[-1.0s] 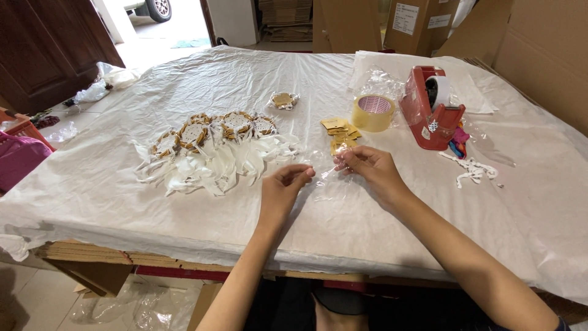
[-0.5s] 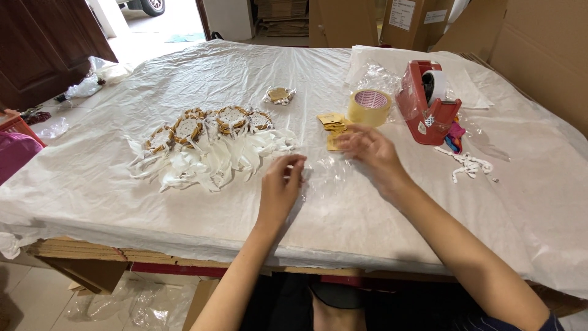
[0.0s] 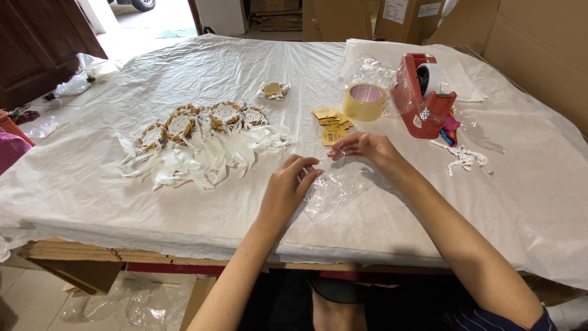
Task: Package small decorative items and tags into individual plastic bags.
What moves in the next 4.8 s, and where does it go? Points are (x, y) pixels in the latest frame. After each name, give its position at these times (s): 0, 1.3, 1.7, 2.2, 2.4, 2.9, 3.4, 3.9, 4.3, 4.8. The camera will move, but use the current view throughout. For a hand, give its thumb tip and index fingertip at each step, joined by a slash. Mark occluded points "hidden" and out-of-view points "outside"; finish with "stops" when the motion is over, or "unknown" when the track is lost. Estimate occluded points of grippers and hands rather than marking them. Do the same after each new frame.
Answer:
clear plastic bag: (331, 188) (336, 182) (335, 171) (329, 165) (328, 167) (328, 167) (330, 170) (347, 194) (339, 193) (335, 190)
left hand: (321, 172)/(318, 163) (321, 166)/(321, 168) (317, 164)/(314, 161) (308, 166)/(302, 157) (308, 166)/(302, 156) (306, 163)/(301, 155) (303, 168)/(304, 159) (310, 171)/(319, 163) (305, 167)/(307, 160) (308, 160)/(306, 165)
right hand: (354, 139)/(335, 145) (343, 147)/(342, 144) (347, 137)/(350, 133) (347, 142)/(347, 133) (343, 149)/(347, 145) (347, 142)/(351, 140) (366, 122)/(373, 110) (343, 153)/(341, 153) (344, 149)/(344, 156) (342, 148)/(341, 153)

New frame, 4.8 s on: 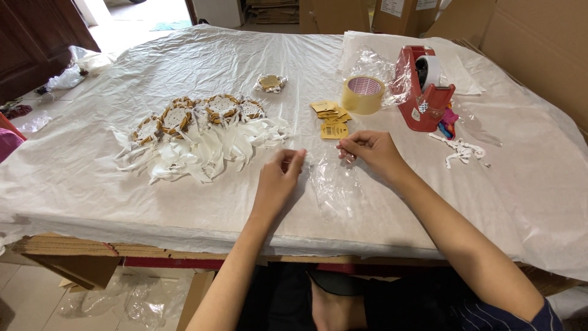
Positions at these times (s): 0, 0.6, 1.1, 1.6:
left hand: (305, 153)/(303, 158) (303, 153)/(299, 152) (322, 175)/(312, 154) (317, 168)/(310, 158)
right hand: (340, 141)/(339, 146) (337, 141)/(337, 146) (350, 129)/(346, 135) (331, 158)/(329, 153)

